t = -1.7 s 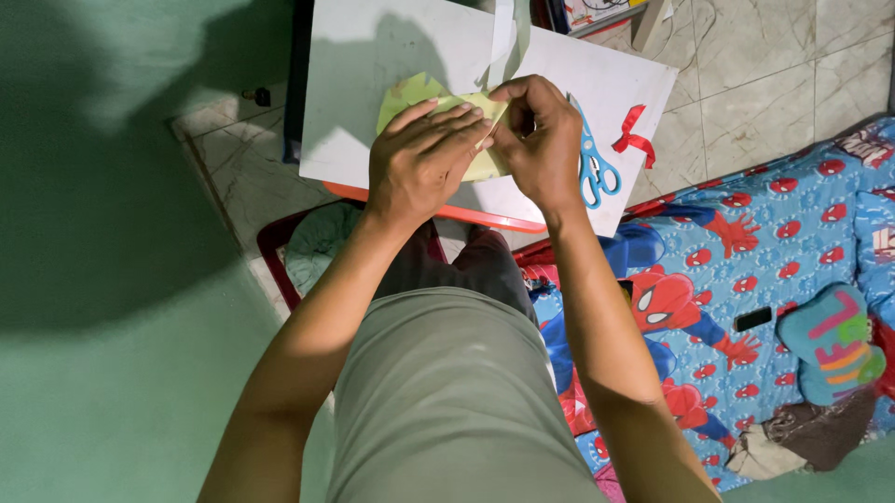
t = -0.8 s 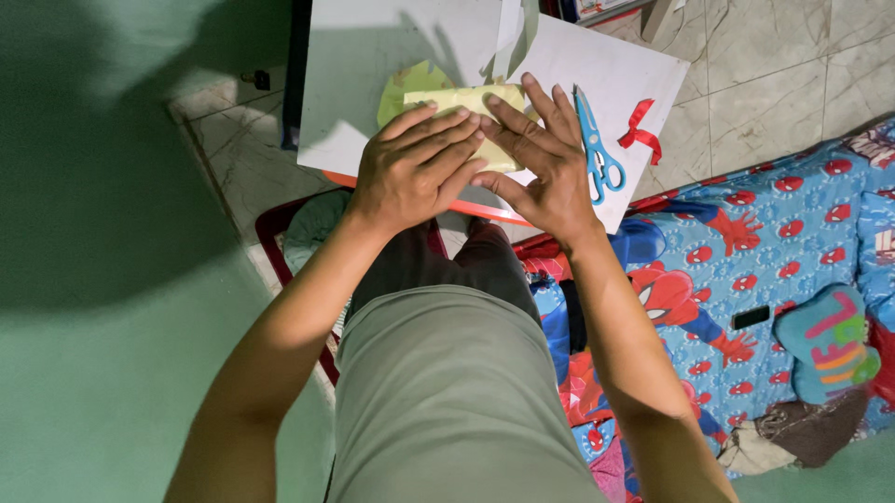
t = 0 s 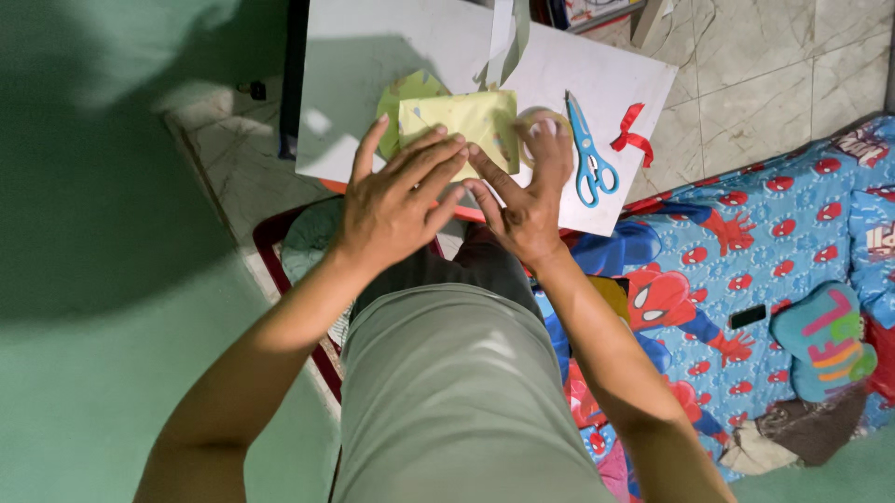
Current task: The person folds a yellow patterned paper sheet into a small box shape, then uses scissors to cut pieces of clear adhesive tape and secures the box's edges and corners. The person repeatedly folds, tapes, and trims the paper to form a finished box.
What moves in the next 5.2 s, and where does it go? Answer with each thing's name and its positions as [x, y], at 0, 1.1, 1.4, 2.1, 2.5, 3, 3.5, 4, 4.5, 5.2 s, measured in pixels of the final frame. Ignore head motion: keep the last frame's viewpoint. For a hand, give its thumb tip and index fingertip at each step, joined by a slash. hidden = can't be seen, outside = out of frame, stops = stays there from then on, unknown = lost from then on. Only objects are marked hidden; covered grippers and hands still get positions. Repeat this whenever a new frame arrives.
yellow patterned paper box: [456, 126] [464, 119] [453, 117] [379, 109] stops
blue scissors: [586, 154] [570, 135] [565, 134] [527, 125] [520, 140] [520, 142] [562, 162] [554, 165] [601, 163] [525, 154]
roll of clear tape: [543, 134] [543, 134] [543, 134] [499, 131] [476, 142] [464, 158] [464, 225] [478, 231] [492, 234] [457, 250]
left hand: [457, 187]/[461, 151] [454, 169]/[420, 88] [448, 161]/[402, 111] [491, 138]/[489, 100] [462, 125]/[480, 114] [462, 140]/[483, 130] [486, 185]/[490, 185] [484, 180]/[499, 190] [500, 185]/[511, 194] [483, 207]/[493, 222]
right hand: [466, 181]/[472, 148] [562, 160]/[565, 149] [556, 158]/[559, 145] [511, 141]/[521, 138] [528, 172]/[540, 154] [532, 178]/[536, 141] [547, 211]/[548, 172] [543, 207]/[546, 167] [569, 220]/[572, 180] [500, 211]/[519, 171]

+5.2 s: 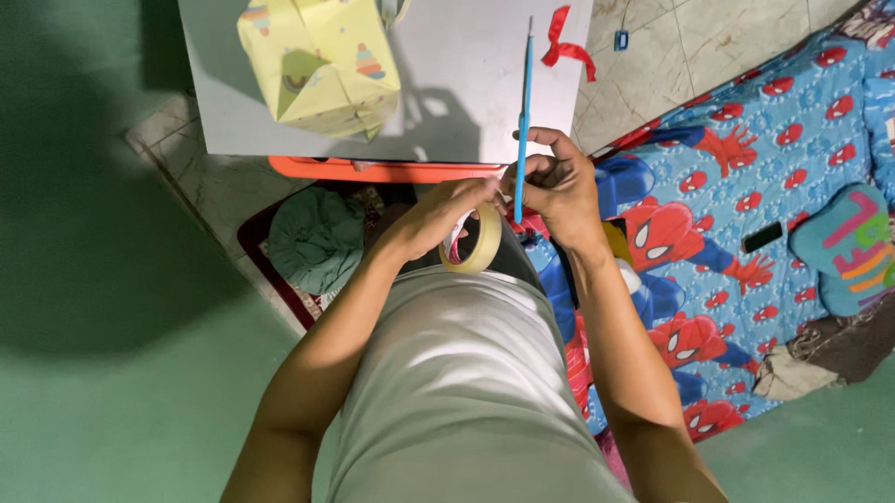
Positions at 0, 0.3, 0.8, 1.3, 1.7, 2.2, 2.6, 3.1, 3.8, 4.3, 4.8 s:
blue scissors: [524, 123] [546, 115] [491, 108] [448, 122] [515, 146] [521, 173] [511, 169] [512, 178] [587, 116] [553, 124] [539, 175]
roll of clear tape: [471, 238] [466, 235] [471, 227] [476, 220] [462, 219] [458, 216] [458, 215] [456, 223] [451, 207] stops
left hand: [490, 187]/[503, 198] [490, 226]/[491, 215] [484, 184]/[487, 194] [477, 176]/[485, 186] [460, 177]/[471, 186] [458, 176]/[466, 185] [457, 178]/[467, 188] [458, 189]/[467, 196] [451, 172]/[459, 185] [448, 148]/[460, 172] [447, 146]/[458, 173]
right hand: [509, 186]/[522, 138] [518, 171]/[535, 124] [498, 152]/[502, 110] [474, 147]/[465, 111] [528, 179]/[524, 146] [535, 190]/[526, 170] [525, 187]/[516, 167] [532, 198]/[520, 177] [591, 157]/[582, 124] [548, 158]/[548, 131] [546, 203]/[542, 175]

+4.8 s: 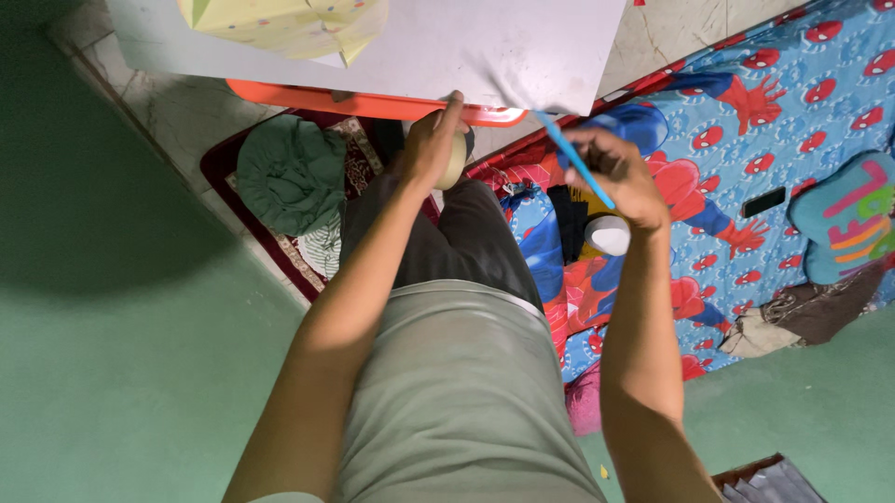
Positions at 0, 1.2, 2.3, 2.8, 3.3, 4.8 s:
yellow patterned paper box: [287, 25] [287, 25] [287, 25] [287, 25] [287, 25] outside
blue scissors: [559, 141] [512, 137] hidden [583, 15] [580, 22] [531, 157]
roll of clear tape: [452, 159] [443, 154] outside [509, 4] stops
left hand: [457, 91]/[465, 123] [433, 89]/[465, 131] [535, 18]/outside unknown
right hand: [564, 175]/[562, 141] [527, 161]/[517, 134] unknown

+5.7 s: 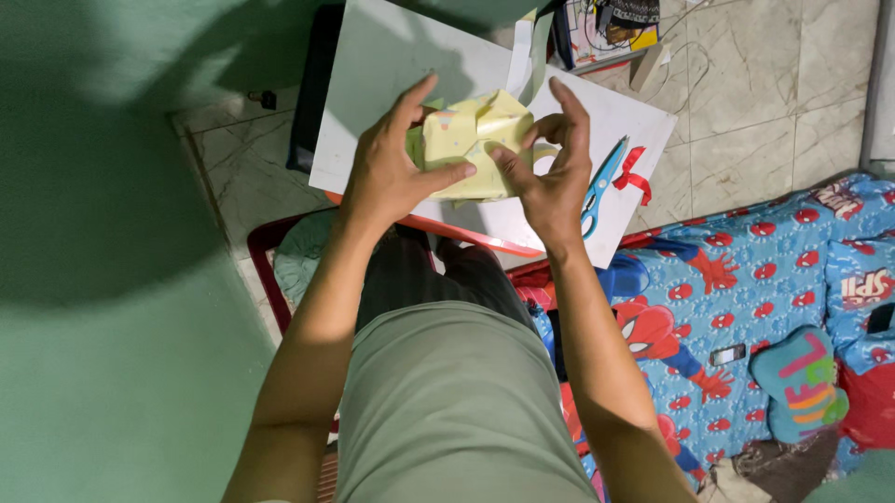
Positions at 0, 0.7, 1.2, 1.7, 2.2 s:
cut piece of clear tape: hidden [562, 138] [479, 138] [473, 145] [468, 147]
left hand: [469, 172]/[426, 75] [487, 224]/[491, 162] [482, 217]/[487, 159] [485, 219]/[487, 162] [476, 207]/[484, 173]
right hand: [490, 150]/[557, 81] [563, 155]/[565, 135] [501, 140]/[506, 135] [495, 142]/[503, 132] [485, 145]/[504, 136]

